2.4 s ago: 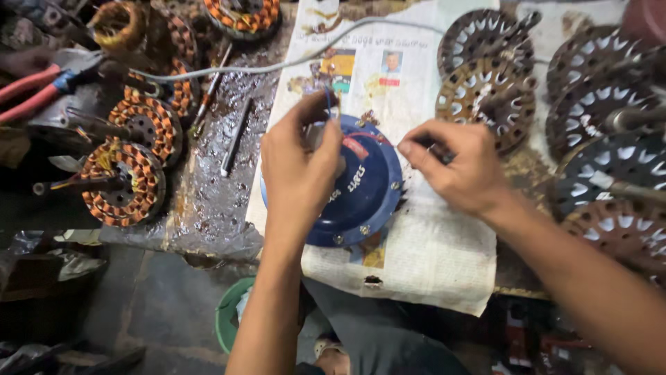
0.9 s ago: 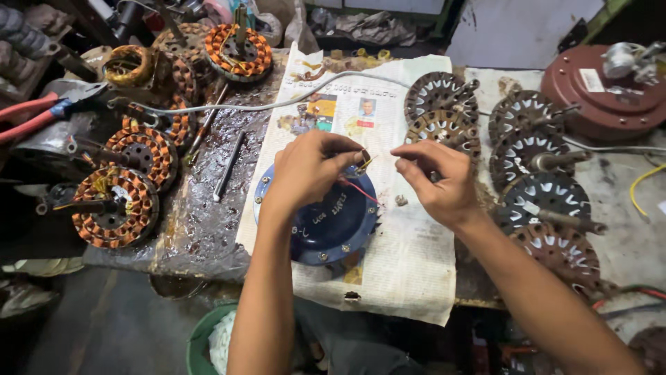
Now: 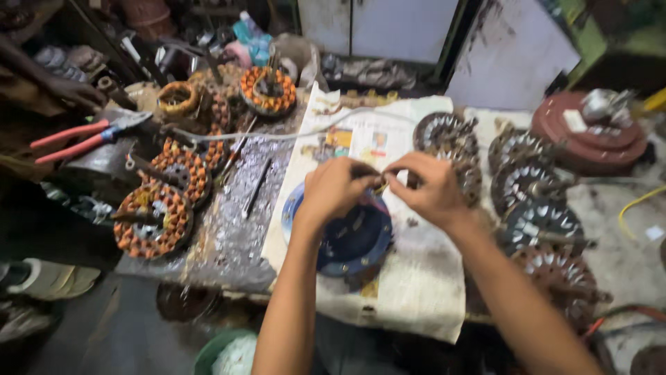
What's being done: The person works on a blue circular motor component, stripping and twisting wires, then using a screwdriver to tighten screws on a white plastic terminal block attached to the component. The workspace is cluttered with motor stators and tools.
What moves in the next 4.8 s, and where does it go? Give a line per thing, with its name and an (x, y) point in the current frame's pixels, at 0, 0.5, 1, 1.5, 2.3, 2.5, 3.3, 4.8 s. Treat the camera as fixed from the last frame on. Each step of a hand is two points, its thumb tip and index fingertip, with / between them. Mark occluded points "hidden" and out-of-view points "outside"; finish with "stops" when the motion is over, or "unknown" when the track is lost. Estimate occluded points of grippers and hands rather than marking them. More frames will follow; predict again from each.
green-handled screwdriver: (413, 179) (417, 178) (421, 174) (422, 177) (415, 172) (412, 171) (423, 178) (427, 178)

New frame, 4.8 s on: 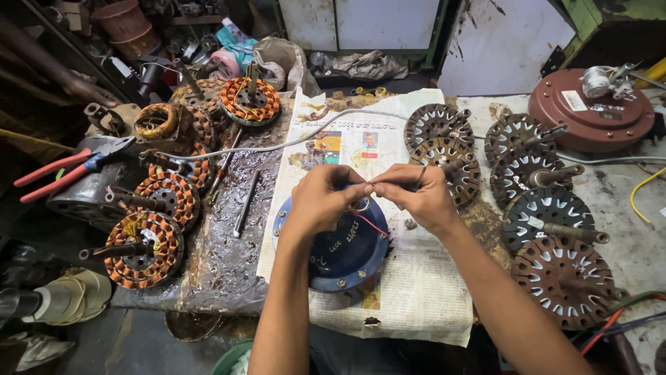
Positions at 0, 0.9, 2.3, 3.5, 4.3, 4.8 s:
blue round fan motor: (334, 236) (334, 237) (329, 232) (320, 235) (327, 236) (338, 242)
green-handled screwdriver: (419, 181) (417, 179) (413, 204) (418, 199) (414, 199) (397, 213)
left hand: (371, 189)/(365, 192) (372, 193)/(366, 192) (352, 171)/(345, 174) (372, 209)/(369, 198) (363, 207)/(358, 208) (361, 209)/(362, 201)
right hand: (378, 189)/(372, 185) (382, 187)/(378, 187) (382, 219)/(378, 211) (384, 201)/(383, 196) (378, 198)/(377, 191) (374, 194)/(373, 186)

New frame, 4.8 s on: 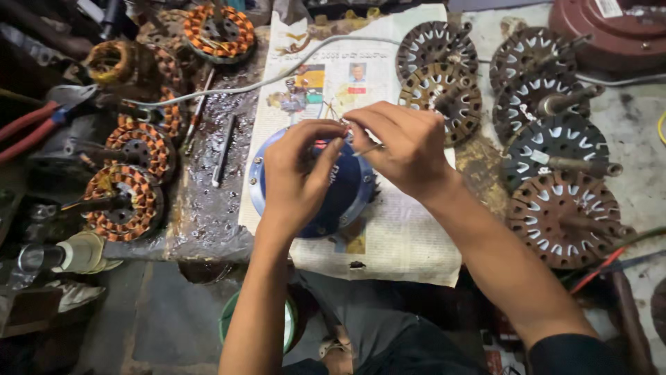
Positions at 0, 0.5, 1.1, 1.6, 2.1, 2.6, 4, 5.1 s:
blue round fan motor: (315, 181) (309, 182) (307, 182) (305, 184) (302, 194) (308, 189) (311, 188) (315, 187)
green-handled screwdriver: (381, 145) (398, 118) (395, 120) (387, 131) (409, 121) (364, 203) (351, 199) (357, 198)
thin coloured motor wires: (341, 125) (334, 125) (330, 125) (316, 132) (290, 143) stops
left hand: (339, 143)/(340, 133) (332, 141)/(335, 135) (332, 143)/(336, 139) (267, 156)/(261, 138) (290, 180)/(282, 149) (289, 171)/(283, 143) (297, 179)/(280, 143) (295, 177)/(277, 145)
right hand: (354, 124)/(352, 115) (359, 125)/(351, 131) (354, 130)/(351, 130) (354, 122)/(357, 121) (407, 130)/(409, 83) (360, 207)/(349, 187) (348, 201)/(349, 190) (354, 203)/(354, 186)

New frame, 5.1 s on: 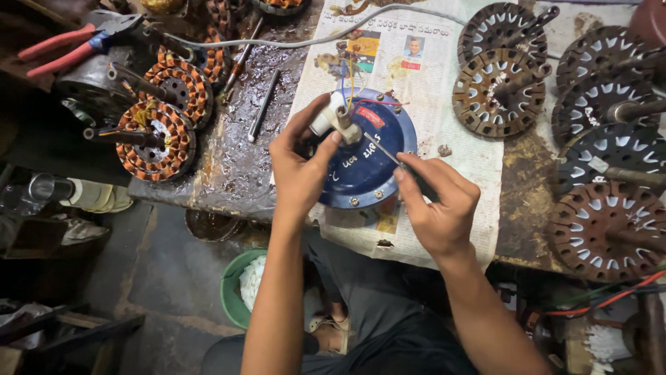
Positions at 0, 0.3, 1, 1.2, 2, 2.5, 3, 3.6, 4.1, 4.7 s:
green-handled screwdriver: (403, 167) (398, 168) (397, 164) (398, 163) (398, 164) (399, 164) (397, 165) (395, 169) (395, 169) (433, 144)
right hand: (399, 171)/(403, 154) (395, 169)/(397, 154) (390, 166)/(395, 151) (404, 162)/(404, 157) (392, 168)/(400, 146) (404, 165)/(403, 153) (398, 165)/(398, 153) (384, 176)/(398, 151) (388, 169)/(394, 154) (436, 148)/(429, 143)

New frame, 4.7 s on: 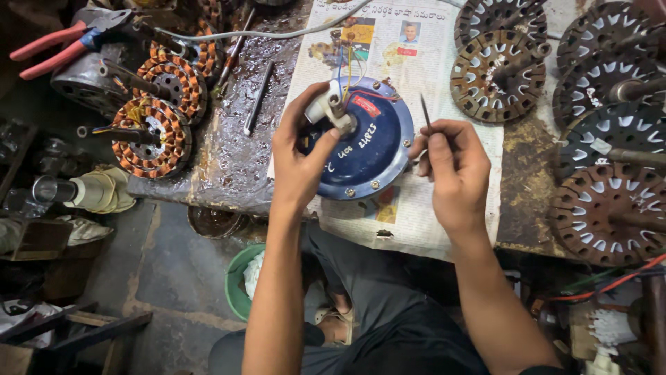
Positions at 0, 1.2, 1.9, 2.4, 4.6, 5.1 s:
blue round fan motor: (354, 138) (354, 147) (352, 157) (352, 158) stops
green-handled screwdriver: (430, 129) (384, 113) (395, 133) (395, 137) hidden hidden
thin coloured motor wires: (352, 79) (356, 107) (356, 128) hidden hidden hidden
left hand: (340, 129)/(323, 86) (337, 133)/(329, 93) (336, 129)/(335, 113) (336, 131)/(333, 117) (332, 134)/(326, 121) (328, 134)/(317, 119)
right hand: (433, 134)/(426, 129) (374, 128)/(377, 122) (372, 133)/(373, 135) (374, 133)/(371, 140) unknown

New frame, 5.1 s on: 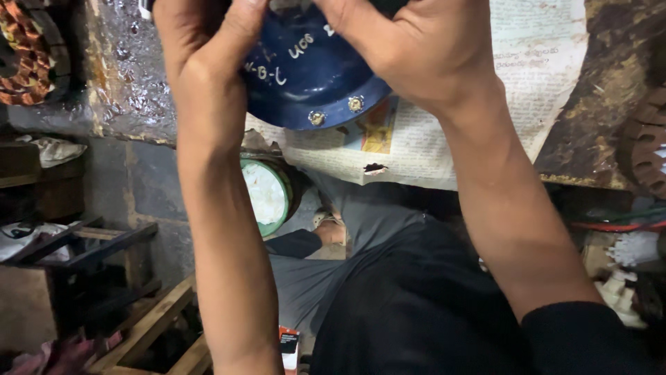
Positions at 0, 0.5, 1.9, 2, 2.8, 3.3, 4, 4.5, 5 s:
blue round fan motor: (310, 54) (307, 48) (325, 37) (323, 39) (317, 40) (314, 39) (312, 40) (300, 60) (263, 86)
green-handled screwdriver: hidden hidden (369, 40) (369, 32) (376, 44) (358, 55) outside (344, 17) (306, 20)
left hand: outside outside outside outside outside outside (300, 9)/outside (266, 31)/outside (214, 33)/outside

